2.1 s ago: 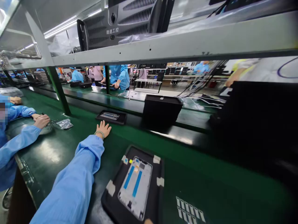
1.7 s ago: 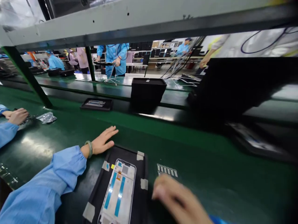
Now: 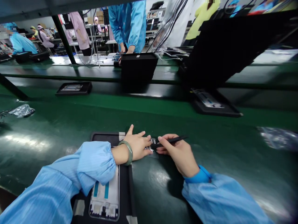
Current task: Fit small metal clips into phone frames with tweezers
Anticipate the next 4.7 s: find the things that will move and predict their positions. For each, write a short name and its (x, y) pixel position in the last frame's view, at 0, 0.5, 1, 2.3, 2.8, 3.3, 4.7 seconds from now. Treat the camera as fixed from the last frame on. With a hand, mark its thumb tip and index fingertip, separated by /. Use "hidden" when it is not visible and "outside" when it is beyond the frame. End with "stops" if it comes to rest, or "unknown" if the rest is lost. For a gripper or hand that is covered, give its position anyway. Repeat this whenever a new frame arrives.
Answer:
black tweezers: (169, 141) (169, 142) (167, 140) (166, 140) (155, 134) (124, 137) (121, 141)
small metal clip: hidden hidden hidden hidden (136, 142) (108, 145) (107, 147)
left hand: (153, 151)/(154, 145) (151, 148)/(153, 146) (152, 150)/(153, 146) (154, 154)/(153, 144) (134, 144)/(132, 147) (102, 167)/(104, 150) (105, 167)/(109, 152)
right hand: (156, 137)/(162, 139) (155, 137)/(160, 138) (154, 137)/(158, 136) (155, 137)/(158, 134) (141, 131)/(144, 127) (112, 134)/(117, 133) (109, 139)/(112, 139)

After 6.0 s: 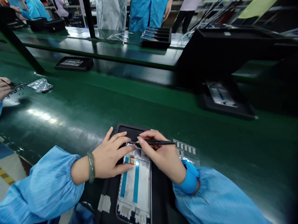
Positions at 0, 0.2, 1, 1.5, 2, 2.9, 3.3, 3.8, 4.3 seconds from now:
black tweezers: (155, 142) (155, 143) (155, 144) (155, 146) (152, 149) (155, 146) (152, 143) (151, 144) (155, 142)

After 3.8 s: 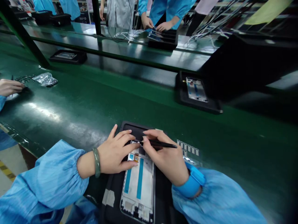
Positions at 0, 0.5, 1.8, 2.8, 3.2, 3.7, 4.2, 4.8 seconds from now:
black tray with taped edges holding a phone frame: (138, 175) (138, 175) (140, 164) (110, 70) (102, 68) stops
plain black tray holding a phone frame: (198, 91) (198, 91) (198, 91) (198, 91) (198, 91) (198, 91) (195, 80) (161, 110)
black tweezers: (157, 144) (161, 142) (230, 124) (231, 163) (223, 161) (217, 158) (239, 158) (248, 158)
clear sheet of small metal clips: (188, 151) (188, 151) (188, 151) (188, 151) (188, 151) (192, 154) (196, 154) (196, 154)
small metal clip: hidden hidden hidden hidden hidden hidden (201, 148) (203, 139)
left hand: (136, 164)/(140, 146) (136, 164)/(140, 146) outside/(158, 181) (133, 95)/(129, 91) (188, 163)/(188, 153) (186, 161)/(189, 154) (172, 107)/(172, 96) (141, 133)/(141, 130)
right hand: (146, 138)/(143, 134) (147, 137)/(146, 135) (222, 111)/(207, 117) (211, 152)/(208, 152) (207, 152)/(204, 153) (203, 149)/(201, 148) (229, 150)/(223, 146) (239, 149)/(223, 145)

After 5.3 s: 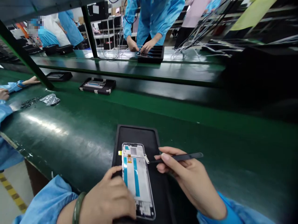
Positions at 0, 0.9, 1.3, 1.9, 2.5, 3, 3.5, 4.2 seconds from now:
black tweezers: (176, 158) (163, 169) (153, 139) (147, 140) (148, 142) (151, 134) (147, 138) (147, 139)
small metal clip: (147, 159) (131, 169) (133, 142) (130, 145) stops
left hand: (135, 208)/(134, 209) (128, 170)/(129, 174) (129, 164)/(127, 150) (128, 166)/(127, 152) (128, 164)/(131, 150) (130, 161)/(132, 150) stops
right hand: (161, 153)/(159, 148) (143, 167)/(142, 159) (141, 136)/(141, 134) (134, 139)/(136, 137) (134, 141)/(134, 140) (136, 132)/(138, 130) (133, 138)/(133, 135) (133, 138)/(133, 136)

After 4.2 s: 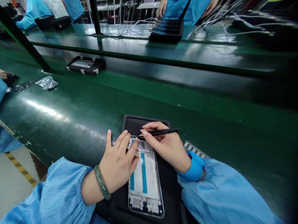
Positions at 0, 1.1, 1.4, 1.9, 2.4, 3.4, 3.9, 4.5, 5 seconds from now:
black tweezers: (159, 133) (156, 134) (154, 132) (152, 131) (151, 136) (154, 133) (156, 136) (151, 130) (156, 128)
right hand: (142, 131)/(142, 128) (143, 132)/(140, 128) (142, 132)/(138, 126) (140, 131)/(136, 127) (139, 134)/(135, 129) (141, 132)/(138, 127) (142, 134)/(138, 132) (139, 131)/(134, 128) (141, 130)/(137, 126)

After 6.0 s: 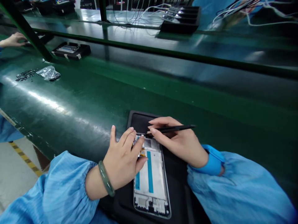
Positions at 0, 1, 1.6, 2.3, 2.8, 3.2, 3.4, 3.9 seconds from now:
black tweezers: (170, 129) (162, 131) (166, 140) (168, 136) (167, 133) (169, 134) (171, 133) (202, 128)
right hand: (152, 129)/(150, 124) (148, 130)/(145, 125) (149, 134)/(145, 131) (150, 133)/(148, 130) (149, 131)/(147, 128) (151, 131)/(148, 128) (153, 131)/(150, 127) (178, 124)/(172, 126)

